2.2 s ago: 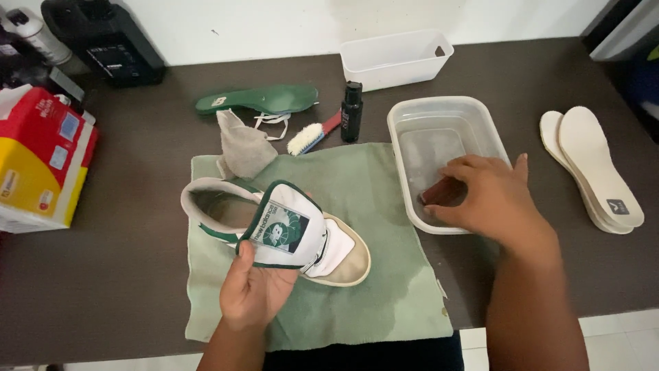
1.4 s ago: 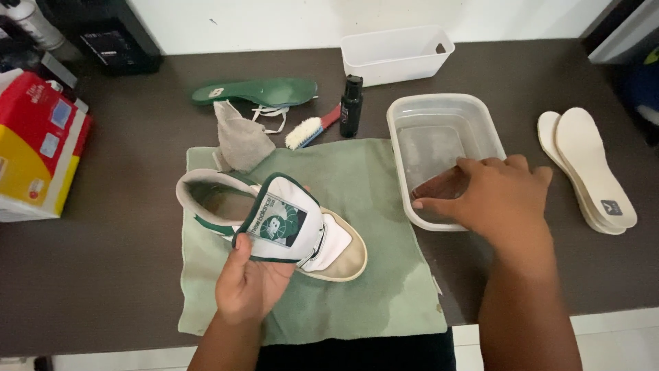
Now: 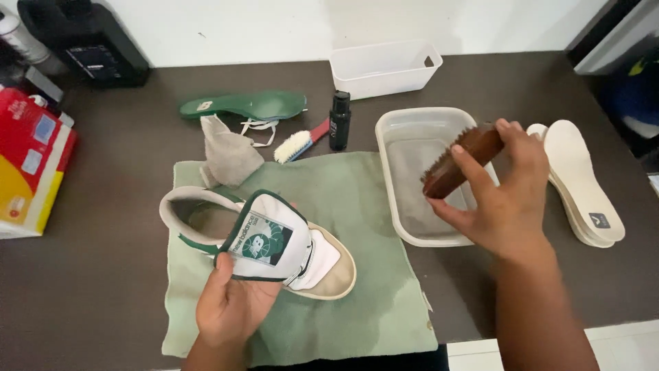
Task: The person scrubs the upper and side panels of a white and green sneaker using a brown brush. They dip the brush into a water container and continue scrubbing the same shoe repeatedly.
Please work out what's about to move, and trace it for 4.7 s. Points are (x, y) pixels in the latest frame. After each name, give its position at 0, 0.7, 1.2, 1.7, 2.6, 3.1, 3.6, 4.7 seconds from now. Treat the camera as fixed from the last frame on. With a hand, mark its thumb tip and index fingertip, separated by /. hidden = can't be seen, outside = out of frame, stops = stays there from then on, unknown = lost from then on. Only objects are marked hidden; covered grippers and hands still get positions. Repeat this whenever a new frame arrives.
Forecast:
left hand: (226, 252)/(265, 205) (228, 253)/(270, 211) (229, 253)/(269, 213) (231, 258)/(257, 217) stops
right hand: (432, 189)/(458, 148) (432, 201)/(458, 155) (435, 204)/(458, 154) stops

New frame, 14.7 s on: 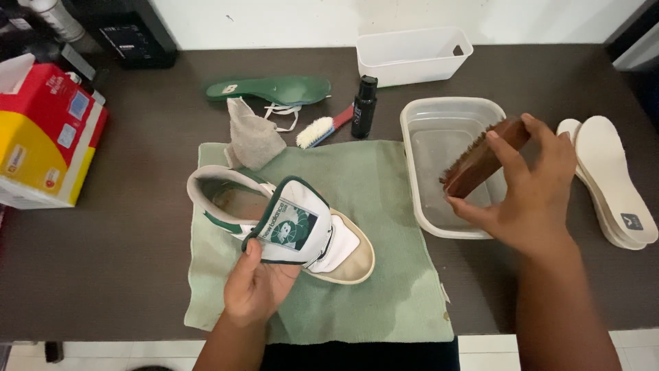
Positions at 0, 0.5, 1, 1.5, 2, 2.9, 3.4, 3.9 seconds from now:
right hand: (454, 197)/(493, 135) (454, 196)/(495, 134) (456, 195)/(495, 134) (455, 197)/(495, 130) (457, 201)/(494, 132) (456, 201)/(498, 125) (456, 201)/(505, 123) (457, 200)/(506, 122)

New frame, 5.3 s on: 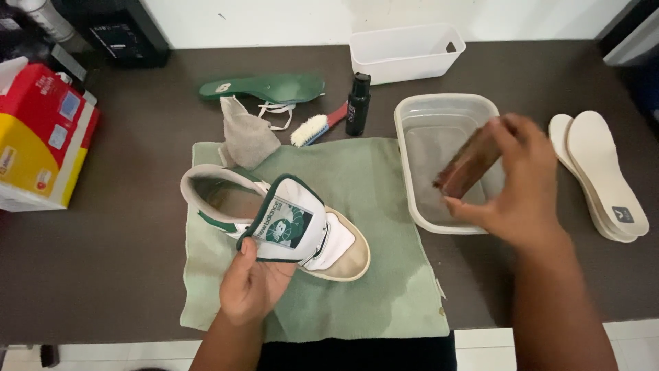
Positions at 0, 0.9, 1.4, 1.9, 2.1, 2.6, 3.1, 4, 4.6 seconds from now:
brown wooden shoe brush: (471, 159) (469, 159) (473, 159) (475, 157) (475, 158) (476, 157) (477, 156) (474, 158) (361, 231)
left hand: (250, 237)/(281, 201) (250, 237)/(278, 198) (251, 237)/(278, 199) (250, 237)/(279, 199) (251, 236)/(275, 198) (251, 236)/(281, 198) (251, 236)/(276, 196) (251, 236)/(277, 199) (252, 240)/(275, 188)
right hand: (454, 201)/(493, 121) (452, 201)/(488, 124) (451, 203)/(485, 125) (451, 203)/(485, 123) (452, 202)/(489, 123) (452, 202)/(488, 124) (450, 203)/(489, 124) (454, 205)/(488, 125) (357, 294)/(366, 203)

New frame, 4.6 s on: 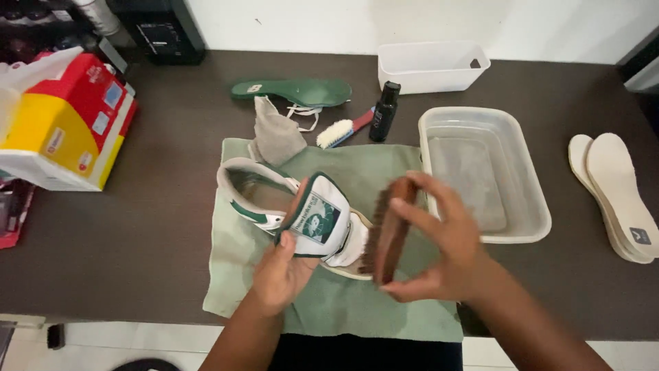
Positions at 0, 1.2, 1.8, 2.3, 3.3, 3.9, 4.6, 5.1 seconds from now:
brown wooden shoe brush: (390, 230) (354, 225) (361, 228) (348, 245) (366, 221) (351, 258) (339, 271) (363, 216)
left hand: (287, 231)/(307, 186) (306, 246)/(330, 190) (315, 250)/(336, 194) (308, 255)/(335, 194) (330, 246)/(338, 195) (330, 249)/(343, 197) (321, 243)/(334, 192) (316, 246)/(333, 192)
right hand: (381, 291)/(399, 202) (341, 286)/(363, 205) (351, 290)/(367, 211) (337, 304)/(362, 221) (348, 292)/(374, 205) (353, 315)/(359, 236) (344, 324)/(346, 253) (350, 278)/(368, 200)

